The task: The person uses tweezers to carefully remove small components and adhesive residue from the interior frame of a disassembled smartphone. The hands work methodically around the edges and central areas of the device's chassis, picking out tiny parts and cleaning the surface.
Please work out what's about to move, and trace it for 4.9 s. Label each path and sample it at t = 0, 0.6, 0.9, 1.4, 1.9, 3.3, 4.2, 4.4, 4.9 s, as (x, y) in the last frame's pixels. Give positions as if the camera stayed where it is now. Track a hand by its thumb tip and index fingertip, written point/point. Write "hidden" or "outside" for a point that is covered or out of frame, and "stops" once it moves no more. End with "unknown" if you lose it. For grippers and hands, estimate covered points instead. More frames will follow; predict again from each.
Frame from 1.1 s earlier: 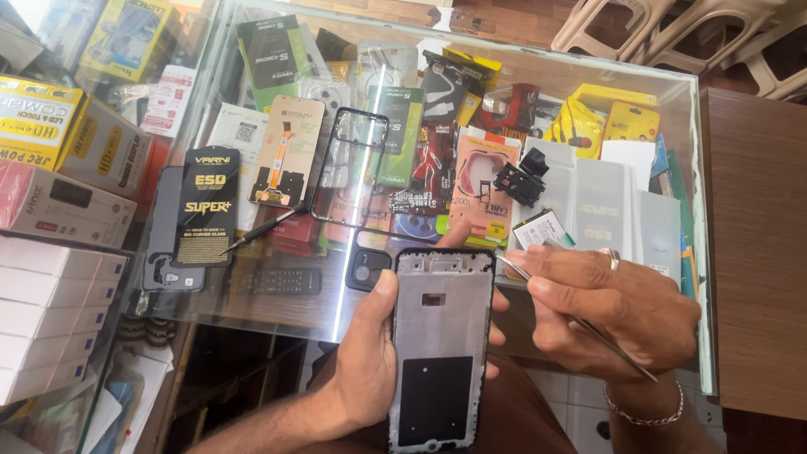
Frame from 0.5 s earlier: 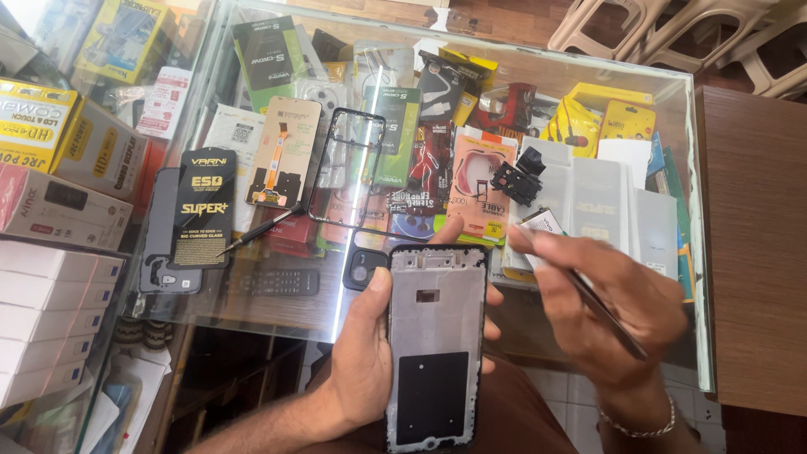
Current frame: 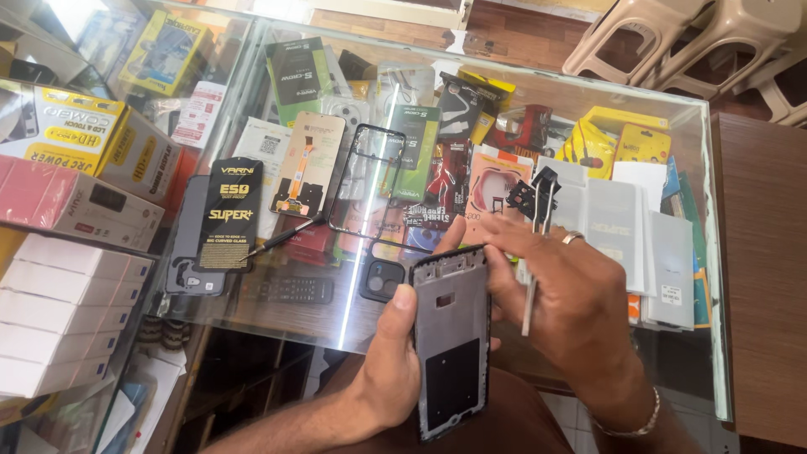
smartphone chassis with silver plate and black patch: (450, 340) (447, 334) (448, 336) (448, 340) (419, 325) (500, 309) (495, 294) (499, 302) (499, 305)
metal tweezers: (535, 261) (513, 254) (525, 254) (533, 262) (536, 239) (606, 285) (480, 340) (473, 335) (461, 329)
left hand: (400, 286)/(457, 247) (398, 277)/(443, 236) (393, 277)/(443, 228) (393, 275)/(452, 239) (355, 261)/(415, 213) (428, 302)/(479, 285) (441, 299)/(468, 266) (443, 325)/(471, 243) (439, 332)/(477, 255)
right hand: (489, 254)/(489, 225) (475, 257)/(478, 212) (478, 244)/(489, 224) (497, 251)/(500, 245) (507, 234)/(509, 224) (558, 288)/(547, 281) (463, 331)/(477, 312) (455, 316)/(465, 302) (449, 318)/(453, 306)

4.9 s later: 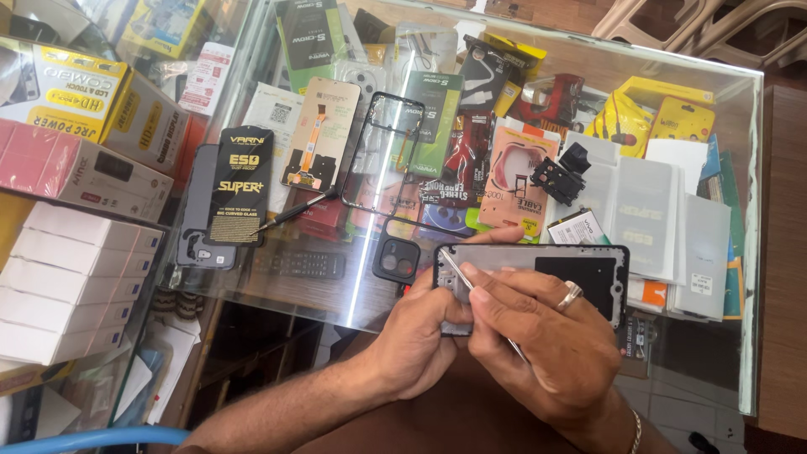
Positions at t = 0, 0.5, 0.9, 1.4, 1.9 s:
metal tweezers: (490, 313) (506, 303) (489, 305) (484, 308) (483, 310)
right hand: (477, 300)/(483, 289) (489, 297)/(499, 284) (475, 296)/(483, 285) (471, 297)/(476, 288) (467, 307)/(475, 297)

